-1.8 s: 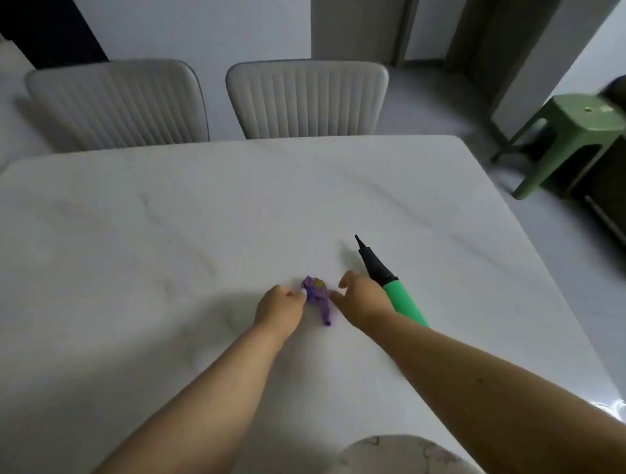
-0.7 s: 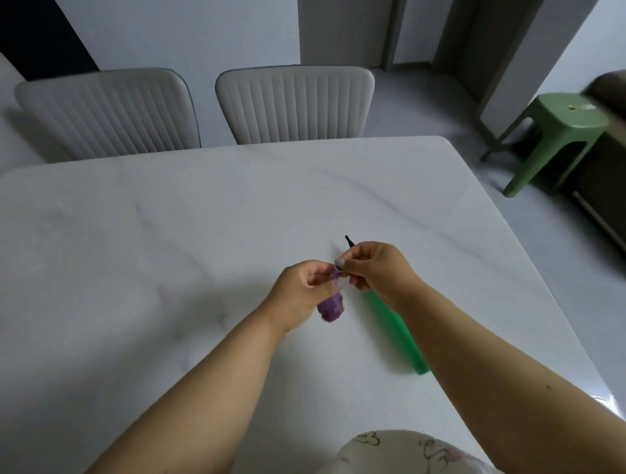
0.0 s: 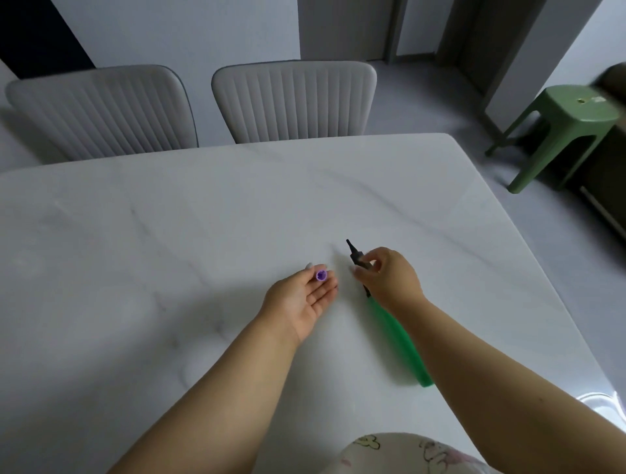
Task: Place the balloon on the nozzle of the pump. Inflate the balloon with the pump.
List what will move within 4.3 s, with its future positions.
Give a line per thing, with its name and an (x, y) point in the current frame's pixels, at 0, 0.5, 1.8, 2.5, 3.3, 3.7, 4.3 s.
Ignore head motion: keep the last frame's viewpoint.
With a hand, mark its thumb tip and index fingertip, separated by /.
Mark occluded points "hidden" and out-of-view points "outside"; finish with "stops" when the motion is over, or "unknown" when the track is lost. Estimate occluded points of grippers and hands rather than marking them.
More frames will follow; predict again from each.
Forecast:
purple balloon: (321, 276) (290, 256) (272, 224) (264, 227) (273, 211) (245, 219) (241, 195)
green hand pump with black nozzle: (390, 324) (374, 319) (331, 292) (330, 309) (333, 319) (317, 310) (302, 281)
left hand: (315, 266)/(330, 270) (299, 258)/(299, 253) (271, 220)/(278, 223) (278, 223)/(284, 224) (277, 212)/(296, 223) (255, 221)/(263, 223) (247, 209)/(261, 211)
right hand: (354, 266)/(362, 263) (340, 289)/(353, 284) (308, 249)/(287, 280) (304, 267)/(287, 293) (306, 265)/(291, 294) (298, 281)/(285, 313) (284, 251)/(274, 285)

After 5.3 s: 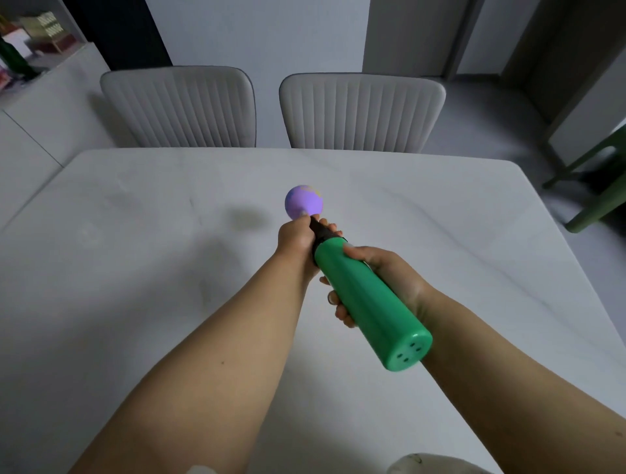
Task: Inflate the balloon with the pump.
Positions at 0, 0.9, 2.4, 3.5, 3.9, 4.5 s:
purple balloon: (304, 202) (327, 186) (297, 189) (305, 209) (298, 214) (337, 215)
green hand pump with black nozzle: (364, 291) (409, 317) (410, 336) (387, 336) (388, 332) (390, 322)
left hand: (305, 216)/(319, 221) (329, 203)/(343, 207) (311, 218)/(313, 216) (315, 225)/(320, 222) (323, 231)/(333, 230) (332, 228)/(341, 232)
right hand: (336, 255)/(324, 288) (387, 269)/(357, 302) (382, 285)/(352, 324) (365, 297)/(340, 312) (364, 290)/(346, 300) (365, 280)/(353, 320)

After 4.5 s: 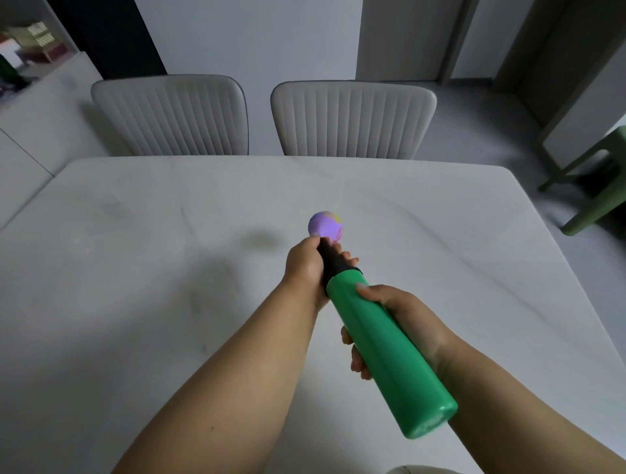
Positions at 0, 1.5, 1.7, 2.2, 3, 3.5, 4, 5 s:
purple balloon: (326, 226) (298, 224) (278, 215) (290, 216) (269, 213) (274, 203) (288, 196) (308, 212)
green hand pump with black nozzle: (379, 336) (360, 340) (374, 367) (371, 356) (397, 333) (414, 351) (409, 344) (397, 334)
left hand: (321, 239)/(330, 244) (305, 248)/(309, 250) (288, 241)/(294, 239) (300, 242)/(305, 243) (292, 231)/(298, 236) (287, 219)/(297, 225) (296, 218)/(308, 225) (315, 225)/(327, 231)
right hand: (351, 296)/(339, 336) (335, 302)/(313, 332) (344, 330)/(317, 361) (344, 321)/(316, 345) (368, 300)/(335, 327) (392, 316)/(348, 335) (385, 309)/(347, 328) (375, 294)/(340, 318)

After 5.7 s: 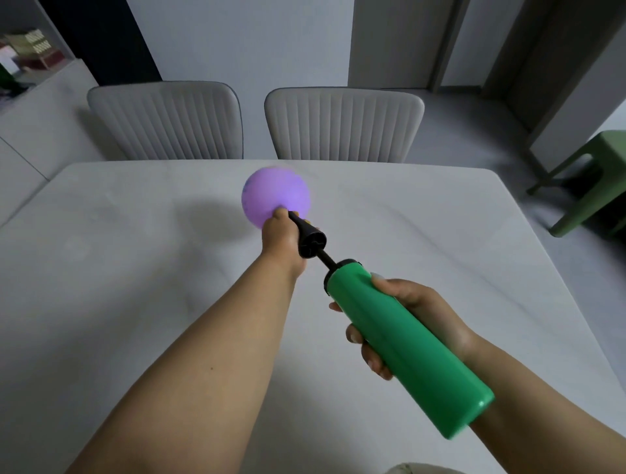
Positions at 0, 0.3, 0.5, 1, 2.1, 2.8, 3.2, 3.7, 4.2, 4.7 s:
purple balloon: (276, 195) (296, 202) (284, 205) (309, 214) (318, 210) (279, 197) (302, 209) (304, 203) (306, 206) (289, 209)
green hand pump with black nozzle: (390, 329) (364, 293) (375, 312) (370, 319) (368, 313) (387, 340) (364, 309) (358, 291) (361, 299) (360, 304)
left hand: (288, 215)/(296, 219) (303, 218)/(314, 223) (296, 220)/(302, 222) (306, 231)/(309, 237) (311, 221)/(319, 226) (294, 221)/(302, 223) (303, 224)/(312, 229) (304, 215)/(312, 222) (305, 218)/(312, 224) (296, 220)/(303, 225)
right hand: (364, 286)/(331, 314) (340, 253)/(316, 283) (351, 270)/(322, 301) (348, 276)/(320, 307) (347, 269)/(317, 300) (361, 291)/(328, 323) (345, 268)/(317, 299) (336, 250)/(310, 282) (335, 259)/(309, 290) (333, 262)/(308, 294)

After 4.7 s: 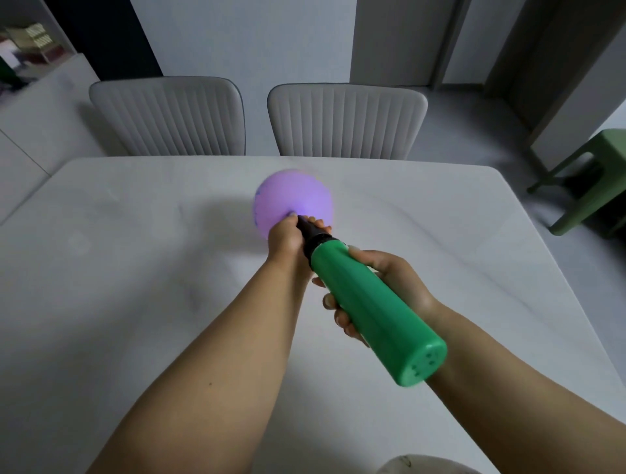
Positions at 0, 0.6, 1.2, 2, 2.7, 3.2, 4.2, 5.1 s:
purple balloon: (293, 204) (314, 203) (316, 204) (262, 195) (263, 191) (266, 193) (304, 207) (298, 198)
green hand pump with black nozzle: (366, 299) (360, 291) (362, 291) (391, 333) (372, 304) (378, 314) (395, 339) (373, 306)
left hand: (301, 216)/(308, 220) (305, 214)/(313, 218) (304, 212)/(309, 214) (289, 214)/(294, 216) (299, 215)/(306, 221) (298, 214)/(302, 216) (296, 214)/(305, 216) (307, 215)/(316, 220)
right hand: (340, 257)/(314, 289) (336, 250)/(309, 282) (340, 250)/(311, 283) (360, 282)/(327, 316) (343, 262)/(318, 298) (348, 268)/(320, 305) (366, 286)/(331, 322) (353, 263)/(324, 297)

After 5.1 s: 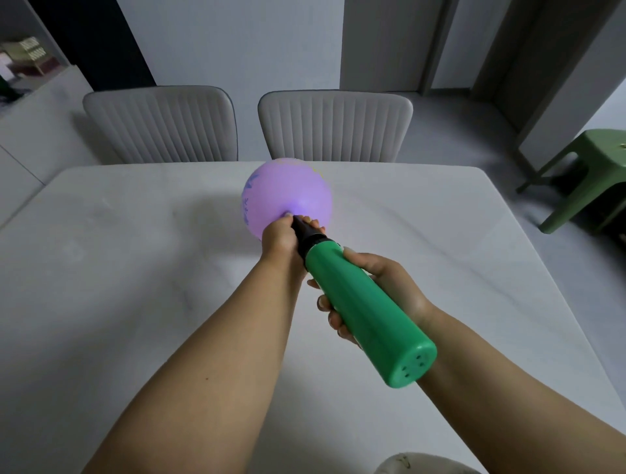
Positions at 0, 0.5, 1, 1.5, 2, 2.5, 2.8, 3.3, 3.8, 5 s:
purple balloon: (287, 199) (280, 205) (272, 201) (270, 197) (276, 198) (278, 198) (283, 199) stops
green hand pump with black nozzle: (359, 300) (354, 297) (352, 287) (354, 289) (358, 305) (370, 322) (364, 321) (359, 320) (355, 314) (388, 328)
left hand: (296, 216)/(304, 220) (296, 220)/(304, 225) (295, 213)/(302, 218) (293, 213)/(299, 218) (296, 221)/(301, 224) (295, 230)/(300, 232) (296, 230)/(300, 232) (300, 234)/(304, 237) (301, 232)/(308, 236) (304, 229)/(309, 231)
right hand: (336, 258)/(310, 290) (331, 256)/(305, 290) (327, 247)/(303, 280) (326, 248)/(303, 281) (331, 261)/(307, 294) (339, 277)/(315, 309) (339, 276)/(311, 309) (335, 277)/(309, 309) (333, 273)/(306, 304) (361, 286)/(331, 319)

